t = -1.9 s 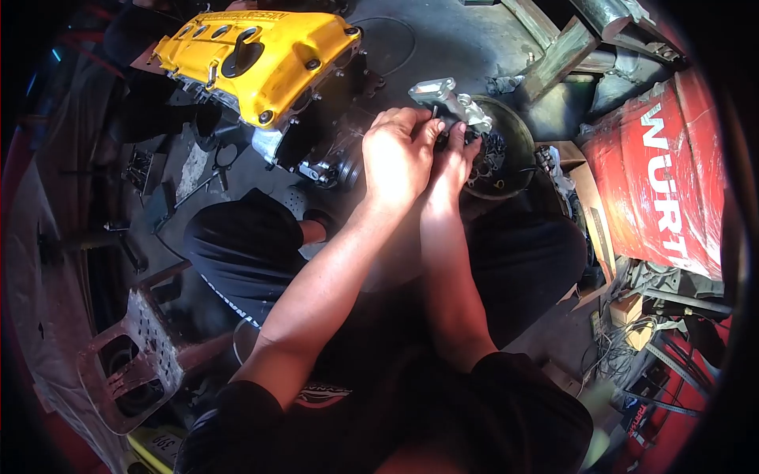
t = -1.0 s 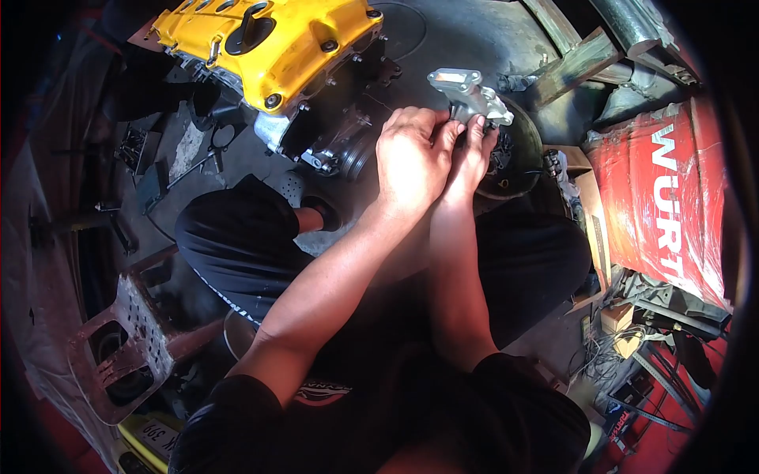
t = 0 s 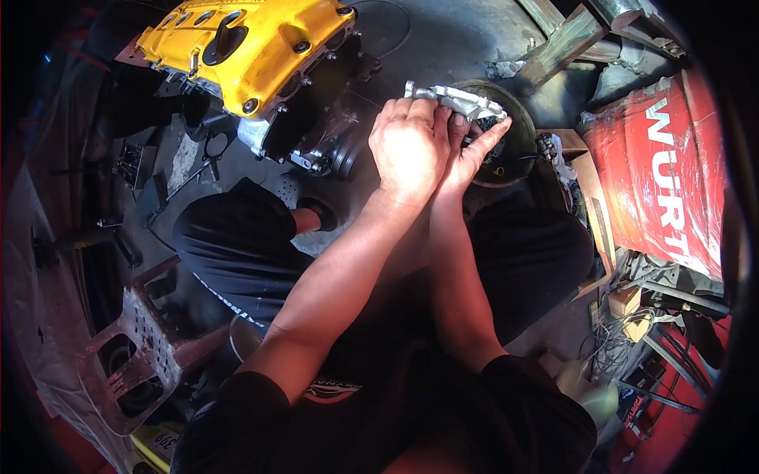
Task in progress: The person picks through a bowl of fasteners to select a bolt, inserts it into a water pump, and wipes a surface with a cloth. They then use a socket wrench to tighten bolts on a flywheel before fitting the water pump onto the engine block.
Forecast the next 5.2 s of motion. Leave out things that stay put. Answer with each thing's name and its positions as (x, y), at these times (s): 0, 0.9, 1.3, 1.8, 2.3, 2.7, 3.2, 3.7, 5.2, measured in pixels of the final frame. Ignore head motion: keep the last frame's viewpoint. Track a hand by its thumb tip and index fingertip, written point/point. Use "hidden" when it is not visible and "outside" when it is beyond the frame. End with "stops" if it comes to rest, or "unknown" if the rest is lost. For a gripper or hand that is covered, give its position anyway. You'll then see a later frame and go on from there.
silver metal water pump: (460, 102) (421, 130) (360, 144) (328, 136) (329, 137) (332, 135) (337, 127) (339, 125) (346, 117)
left hand: (441, 115)/(431, 108) (394, 142)/(383, 141) (343, 166)/(336, 169) (319, 156)/(314, 157) (315, 175)/(316, 162) (324, 174)/(336, 166) (313, 162)/(330, 146) (308, 162)/(321, 148) (326, 140)/(325, 131)
right hand: (459, 118)/(502, 122) (415, 146)/(463, 127) (365, 160)/(395, 126) (341, 141)/(359, 116) (337, 138)/(356, 118) stops

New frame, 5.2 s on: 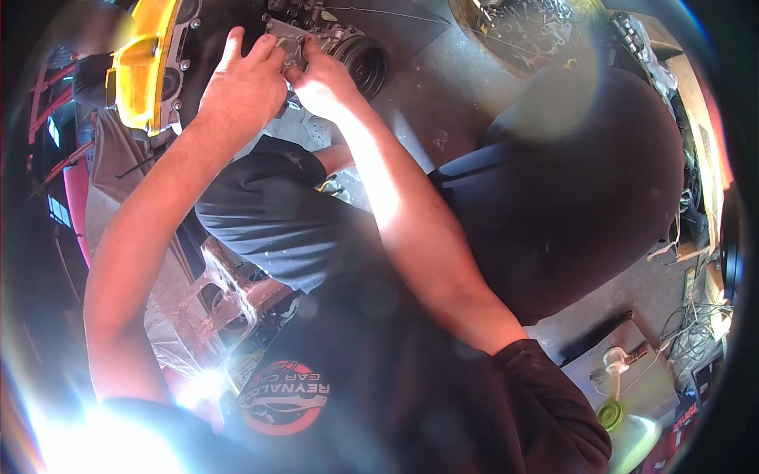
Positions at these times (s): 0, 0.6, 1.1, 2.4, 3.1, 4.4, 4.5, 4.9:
left hand: (264, 91)/(265, 80) (267, 91)/(270, 76) (270, 88)/(273, 74) (268, 85)/(270, 72) (280, 90)/(277, 62) (282, 73)/(304, 55) (281, 70)/(303, 53) (279, 68)/(300, 59)
right hand: (286, 71)/(317, 40) (289, 71)/(316, 41) (289, 72)/(316, 41) (285, 69)/(315, 37) (295, 52)/(314, 39) (299, 49)/(311, 43) (299, 48)/(312, 44) (297, 43)/(307, 43)

